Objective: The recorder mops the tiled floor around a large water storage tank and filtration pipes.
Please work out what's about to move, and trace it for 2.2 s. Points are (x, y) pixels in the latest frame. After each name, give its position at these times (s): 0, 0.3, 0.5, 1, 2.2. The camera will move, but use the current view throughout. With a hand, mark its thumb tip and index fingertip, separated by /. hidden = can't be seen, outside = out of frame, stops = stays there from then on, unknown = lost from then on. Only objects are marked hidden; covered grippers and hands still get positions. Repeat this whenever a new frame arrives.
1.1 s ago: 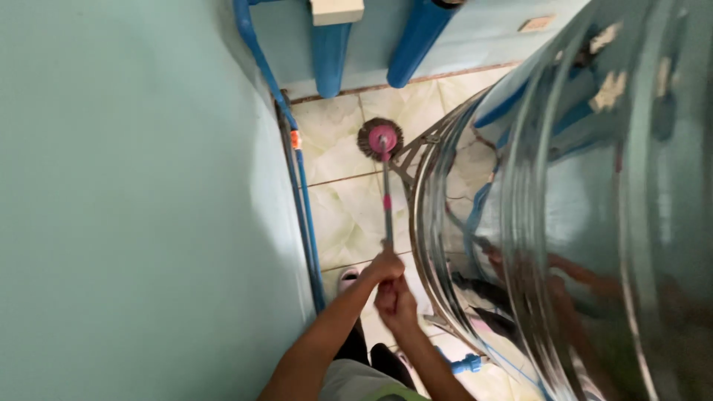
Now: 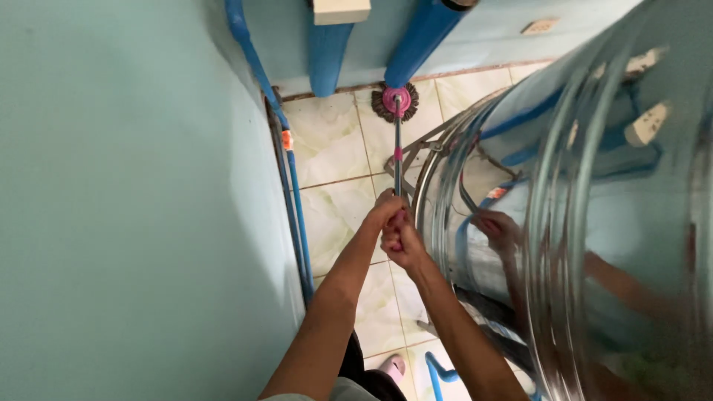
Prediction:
pink spin mop: (398, 143) (372, 162) (340, 180) (393, 160) (406, 149)
left hand: (405, 201)/(402, 197) (379, 229)/(374, 214) (359, 250)/(346, 235) (407, 226)/(397, 206) (417, 217)/(415, 205)
right hand: (398, 209)/(394, 222) (362, 261)/(373, 240) (350, 291)/(360, 260) (401, 251)/(406, 232) (410, 234)/(414, 223)

